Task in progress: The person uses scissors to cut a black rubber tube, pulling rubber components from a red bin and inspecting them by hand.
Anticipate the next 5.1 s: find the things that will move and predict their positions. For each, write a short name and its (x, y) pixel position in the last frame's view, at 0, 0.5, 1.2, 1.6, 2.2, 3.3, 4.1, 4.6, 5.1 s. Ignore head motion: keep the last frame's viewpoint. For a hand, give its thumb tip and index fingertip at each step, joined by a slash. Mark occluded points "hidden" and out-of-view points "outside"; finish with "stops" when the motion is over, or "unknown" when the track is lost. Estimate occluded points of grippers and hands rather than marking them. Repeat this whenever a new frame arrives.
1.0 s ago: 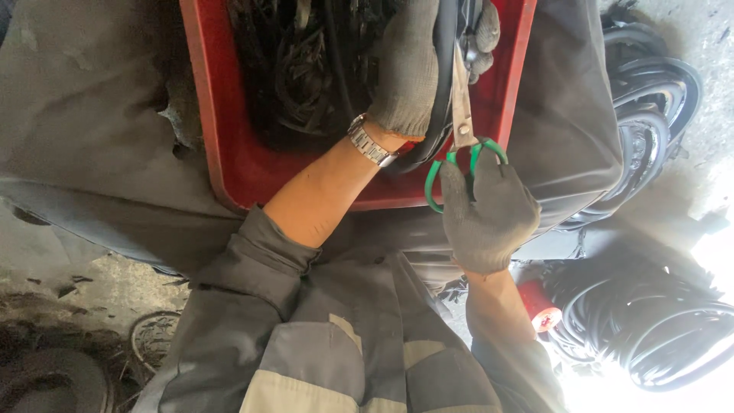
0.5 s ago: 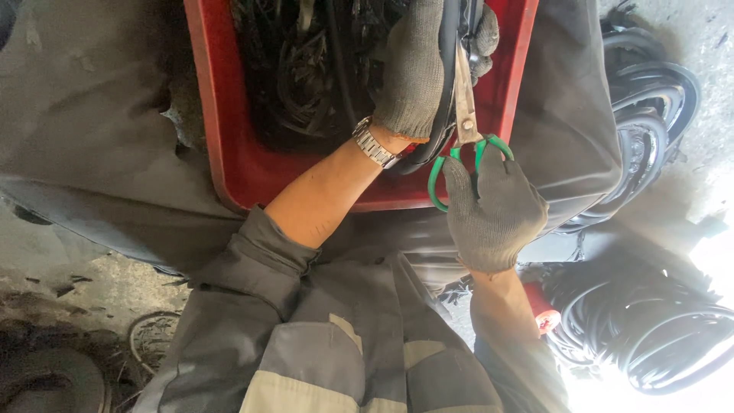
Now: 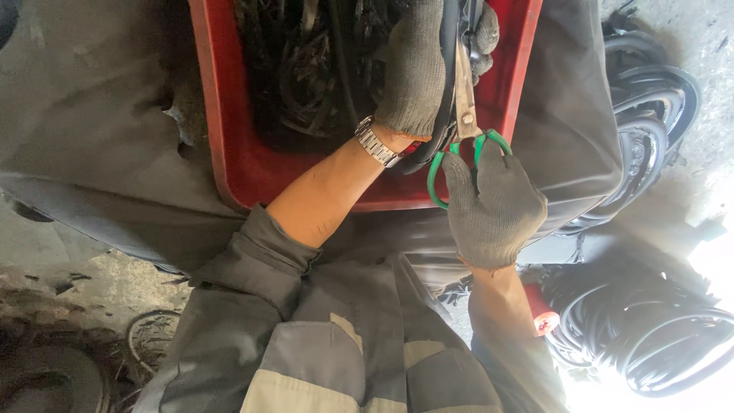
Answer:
green-handled scissors: (467, 119) (483, 94) (487, 42) (513, 0) outside (514, 126) (460, 174) (444, 168) (445, 156)
black rubber tube loop: (451, 75) (460, 74) (456, 75) (466, 69) (463, 63) (462, 71) (459, 54) (449, 59) (449, 56)
left hand: outside/(473, 30) (444, 1)/(477, 27) (437, 1)/(473, 34) (450, 12)/(484, 34) outside/(493, 29) outside outside/(480, 13) outside/(460, 7) outside
right hand: (447, 155)/(482, 137) (460, 135)/(490, 126) (476, 93)/(503, 97) (503, 39)/(534, 67) outside (468, 177)/(485, 151) (449, 202)/(464, 179) (425, 195)/(452, 181) (423, 181)/(453, 170)

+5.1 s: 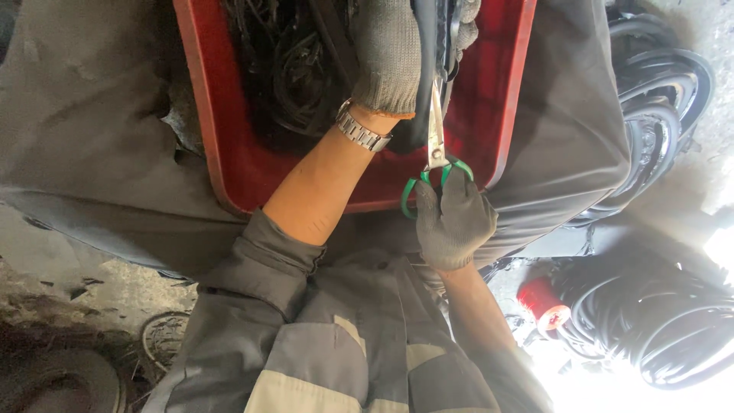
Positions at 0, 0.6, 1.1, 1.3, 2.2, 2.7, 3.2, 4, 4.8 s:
black rubber tube loop: (432, 55) (425, 57) (412, 57) (415, 57) (423, 57) stops
right hand: (417, 181)/(445, 169) (413, 187)/(445, 162) (412, 177)/(441, 157) (418, 179)/(446, 159) (417, 185)/(444, 164) (426, 186)/(451, 163) (427, 185)/(452, 164) (423, 180)/(450, 163) (421, 175)/(449, 153)

